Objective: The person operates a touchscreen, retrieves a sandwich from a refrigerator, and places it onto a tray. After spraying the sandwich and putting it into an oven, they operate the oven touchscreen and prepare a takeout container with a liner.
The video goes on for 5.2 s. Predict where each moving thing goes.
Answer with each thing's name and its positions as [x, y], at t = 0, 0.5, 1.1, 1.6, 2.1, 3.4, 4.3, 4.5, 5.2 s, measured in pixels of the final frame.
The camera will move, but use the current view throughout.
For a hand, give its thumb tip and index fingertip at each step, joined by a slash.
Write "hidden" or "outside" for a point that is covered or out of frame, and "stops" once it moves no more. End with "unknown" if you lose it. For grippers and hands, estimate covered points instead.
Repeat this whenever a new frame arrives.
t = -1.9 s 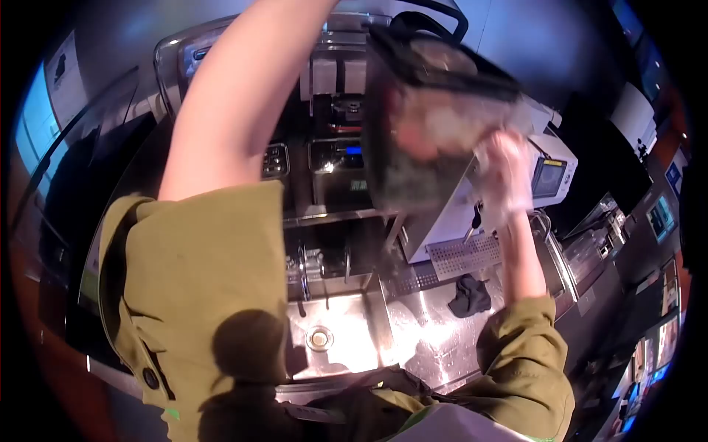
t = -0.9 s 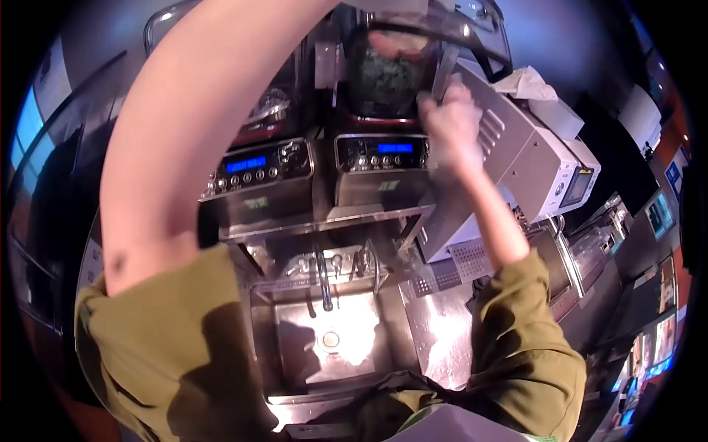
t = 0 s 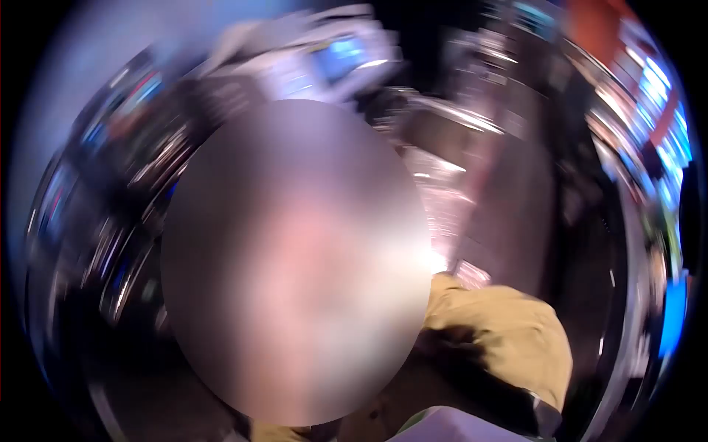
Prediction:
left hand: [274, 255]/[269, 246] [551, 275]/[550, 277] [620, 288]/[610, 281] [622, 332]/[625, 333] outside unknown
right hand: [291, 201]/[274, 199] [534, 237]/[536, 217] [622, 305]/[609, 295] [639, 339]/[633, 327] outside unknown

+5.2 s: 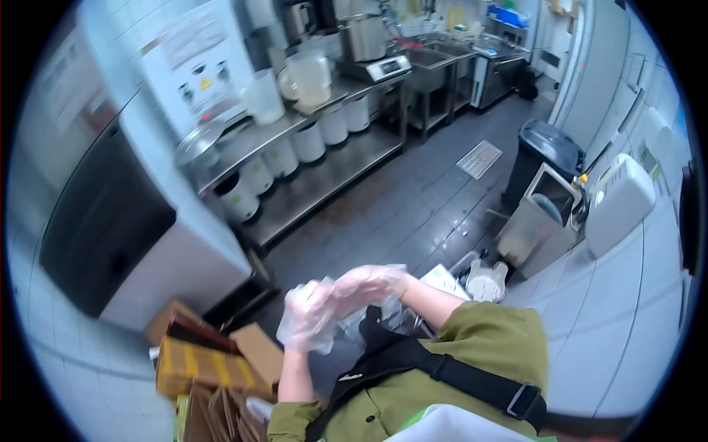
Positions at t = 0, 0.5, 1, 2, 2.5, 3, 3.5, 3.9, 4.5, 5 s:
translucent white disposable glove: hidden [379, 117] [493, 92] [526, 65] [511, 46] [484, 30] [470, 32] hidden hidden hidden
translucent white disposable glove: hidden hidden hidden [516, 56] [497, 33] [477, 29] [474, 25] hidden hidden hidden
left hand: [329, 292]/[332, 292] [364, 100]/[366, 101] [461, 57]/[468, 64] [504, 48]/[509, 52] [491, 31]/[491, 31] [472, 25]/[471, 24] [470, 21]/[468, 19] [502, 17]/[500, 14] [509, 21]/[511, 17] [480, 25]/[479, 25]
right hand: [348, 283]/[330, 294] [420, 101]/[406, 101] [495, 78]/[498, 73] [527, 51]/[527, 53] [504, 36]/[505, 37] [481, 24]/[480, 24] [466, 26]/[464, 26] [482, 21]/[480, 19] [474, 50]/[471, 51] [452, 89]/[451, 94]

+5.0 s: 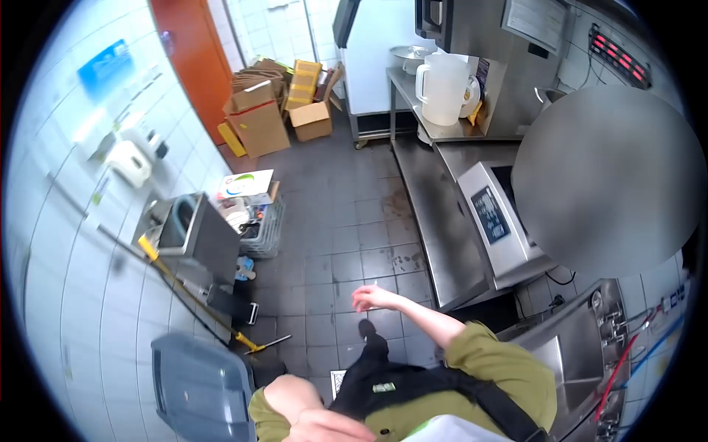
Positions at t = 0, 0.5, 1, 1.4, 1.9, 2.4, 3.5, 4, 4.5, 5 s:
left hand: outside [296, 61]/[298, 64] [246, 57]/[258, 51] [207, 59]/[218, 52] [170, 81]/[170, 79] [132, 110]/[131, 109] [69, 214]/[67, 217] [63, 275]/[62, 279] [52, 314]/[51, 319] [52, 347]/[52, 351]
right hand: [364, 301]/[362, 301] [406, 223]/[410, 228] [264, 105]/[263, 106] [226, 119]/[228, 121] [179, 135]/[180, 136] [169, 143]/[171, 142] [101, 226]/[102, 225] [65, 292]/[67, 294] [46, 307]/[46, 308] [40, 318]/[40, 318]

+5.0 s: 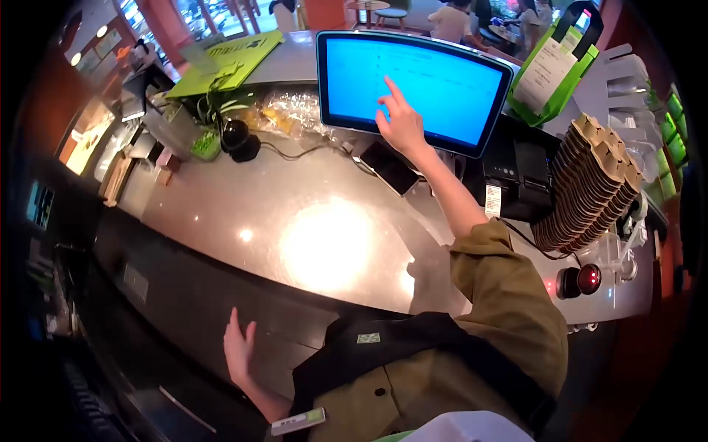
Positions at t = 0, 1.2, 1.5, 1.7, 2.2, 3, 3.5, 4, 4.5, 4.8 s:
left hand: [255, 327]/[237, 311] [260, 269]/[249, 251] [260, 270]/[250, 252] [262, 267]/[253, 250] [269, 262]/[259, 244] [264, 273]/[250, 256] [420, 304]/[429, 283] [485, 439]/[500, 437] outside outside
right hand: [382, 114]/[383, 108] [402, 111]/[408, 107] [402, 143]/[404, 134] [405, 149]/[408, 133] [407, 159]/[412, 139] [374, 82]/[384, 53] [384, 107]/[389, 87] [597, 399]/[602, 398] [532, 425]/[529, 425] outside

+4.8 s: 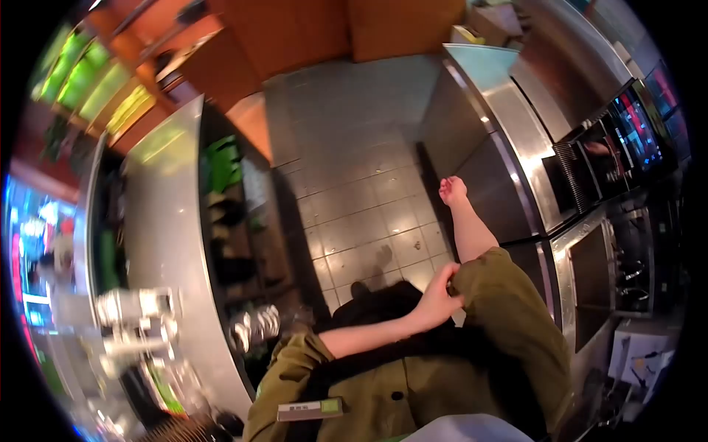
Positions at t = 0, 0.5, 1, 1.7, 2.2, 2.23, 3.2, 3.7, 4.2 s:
left hand: [464, 296]/[464, 278] [423, 39]/[427, 38] outside outside [614, 49]/[617, 57] [619, 54]/[622, 63] [669, 215]/[668, 220] unknown
right hand: [447, 178]/[446, 179] [387, 73]/[387, 77] [464, 65]/[460, 67] [546, 64]/[544, 66] [593, 113]/[591, 113] [596, 115]/[595, 115] [634, 223]/[634, 221] [643, 292]/[643, 291] [632, 373]/[631, 372]

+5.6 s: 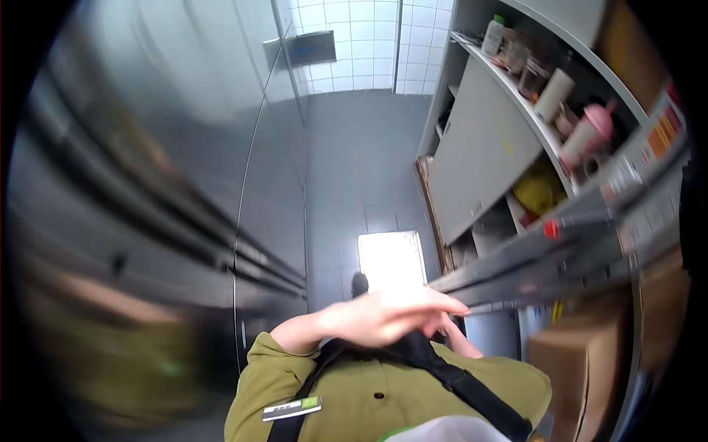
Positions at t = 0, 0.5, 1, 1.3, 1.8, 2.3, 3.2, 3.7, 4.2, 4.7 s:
left hand: [425, 321]/[457, 311] [303, 90]/[300, 98] [420, 14]/[423, 13] [447, 17]/[447, 18] [479, 30]/[478, 31] [503, 23]/[503, 22] [566, 56]/[566, 56] [573, 62]/[573, 63] [571, 30]/[570, 26] [563, 17]/[564, 16]
right hand: [425, 311]/[422, 314] [371, 111]/[375, 118] [421, 77]/[420, 79] [451, 56]/[450, 57] [501, 75]/[499, 76] [504, 26]/[502, 24] [568, 55]/[561, 52] [573, 64]/[568, 61] stops

